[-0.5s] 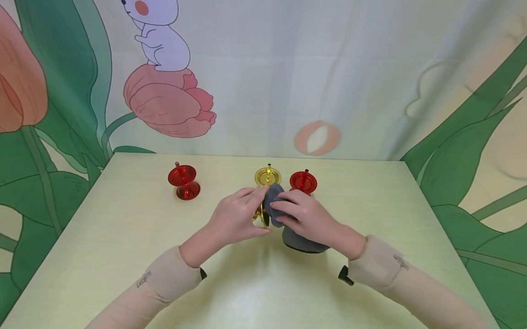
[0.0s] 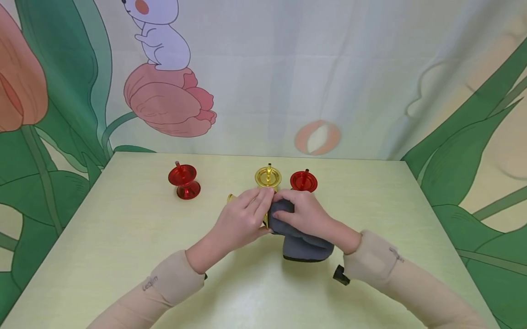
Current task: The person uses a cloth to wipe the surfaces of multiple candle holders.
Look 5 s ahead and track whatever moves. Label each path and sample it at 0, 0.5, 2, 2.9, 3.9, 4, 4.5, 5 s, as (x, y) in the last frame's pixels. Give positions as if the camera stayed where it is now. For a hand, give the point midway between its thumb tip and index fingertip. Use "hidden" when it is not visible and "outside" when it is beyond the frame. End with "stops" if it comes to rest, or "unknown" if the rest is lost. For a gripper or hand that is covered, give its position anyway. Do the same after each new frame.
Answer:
gray cloth: (299, 236) (302, 242) (299, 242) (301, 242) (305, 235) (307, 234) (299, 233) (288, 237)
left hand: (274, 206) (272, 215) (272, 214) (270, 214) (262, 207) (261, 205) (265, 205) (269, 206)
right hand: (272, 206) (274, 217) (274, 212) (273, 216) (284, 205) (286, 203) (286, 197) (280, 199)

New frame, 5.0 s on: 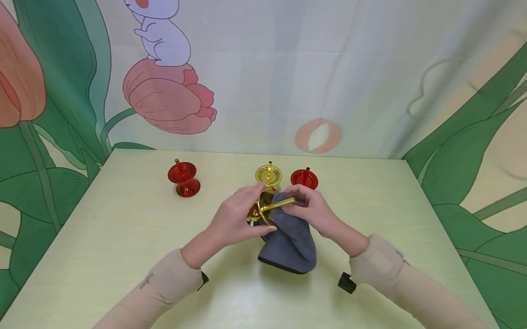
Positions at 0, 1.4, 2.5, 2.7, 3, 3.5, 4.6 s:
gray cloth: (289, 236) (298, 237) (296, 233) (292, 233) (296, 235) (297, 240) (300, 238)
gold candle holder: (260, 211) (266, 214) (270, 205) (266, 206) (265, 208) (264, 219) (264, 216)

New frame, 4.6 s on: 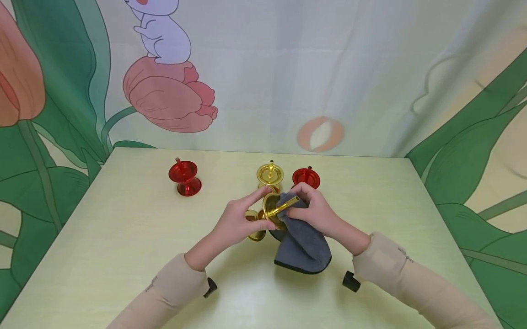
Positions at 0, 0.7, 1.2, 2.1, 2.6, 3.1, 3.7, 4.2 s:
gray cloth: (302, 239) (299, 242) (298, 228) (279, 239) (285, 243) (287, 244) (286, 237) (287, 242)
gold candle holder: (266, 217) (265, 217) (270, 228) (261, 202) (266, 209) (267, 214) (267, 204) (267, 213)
left hand: (273, 204) (276, 212) (276, 217) (261, 191) (264, 199) (262, 194) stops

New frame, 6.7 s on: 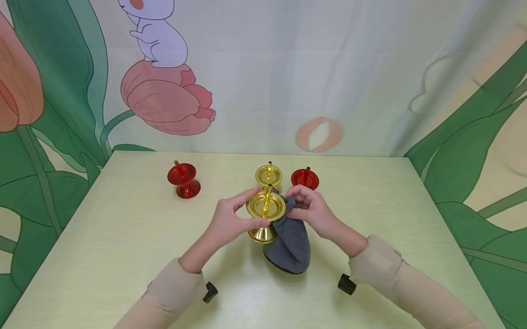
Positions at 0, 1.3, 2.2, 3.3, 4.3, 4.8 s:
gray cloth: (288, 239) (296, 232) (300, 233) (306, 234) (317, 233) (318, 229)
gold candle holder: (265, 214) (232, 177) (226, 176) stops
left hand: (265, 200) (234, 170) (228, 169) (246, 164) (271, 176) (269, 182)
right hand: (285, 202) (294, 201) (298, 202) (304, 203) (315, 202) (319, 199)

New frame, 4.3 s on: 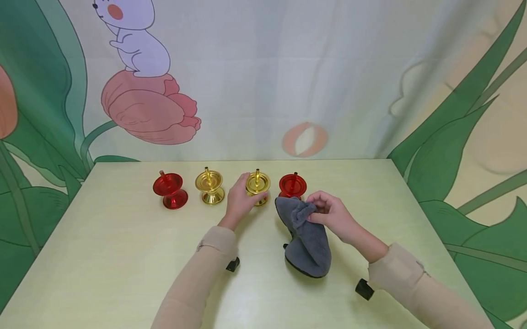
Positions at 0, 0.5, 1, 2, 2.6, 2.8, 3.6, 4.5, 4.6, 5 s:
gray cloth: (306, 237) (307, 233) (306, 223) (294, 235) (296, 234) (300, 230) (302, 226) (300, 239) (302, 242) (304, 251)
gold candle holder: (259, 186) (256, 192) (269, 208) (276, 221) (273, 221) (273, 221) (267, 221) (262, 226) (263, 228) (267, 230)
left hand: (259, 181) (258, 188) (270, 203) (277, 212) (279, 213) (276, 214) (275, 212) (272, 220) stops
right hand: (303, 207) (307, 203) (308, 192) (290, 202) (297, 199) (299, 198) (281, 207) (274, 227) (274, 226) (276, 223)

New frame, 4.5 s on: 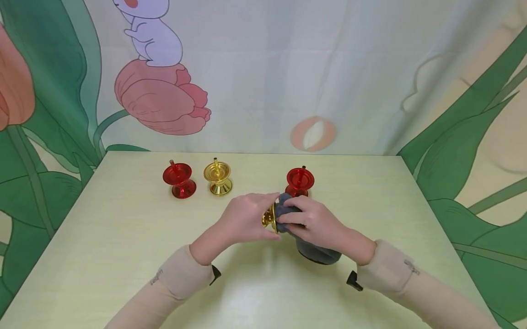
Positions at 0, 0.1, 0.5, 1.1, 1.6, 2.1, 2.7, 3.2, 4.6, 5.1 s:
gray cloth: (307, 232) (309, 235) (311, 244) (311, 245) (309, 245) (301, 245) (304, 246) (302, 244) (302, 235) (299, 236)
gold candle holder: (270, 218) (271, 219) (275, 222) (274, 222) (271, 218) (264, 217) (265, 221) (270, 221) (258, 211) (262, 208)
left hand: (279, 212) (279, 213) (283, 214) (283, 216) (279, 214) (276, 213) (273, 216) (276, 214) (261, 204) (268, 203)
right hand: (282, 219) (282, 219) (284, 215) (283, 216) (282, 216) (278, 210) (277, 215) (279, 210) (288, 201) (289, 199)

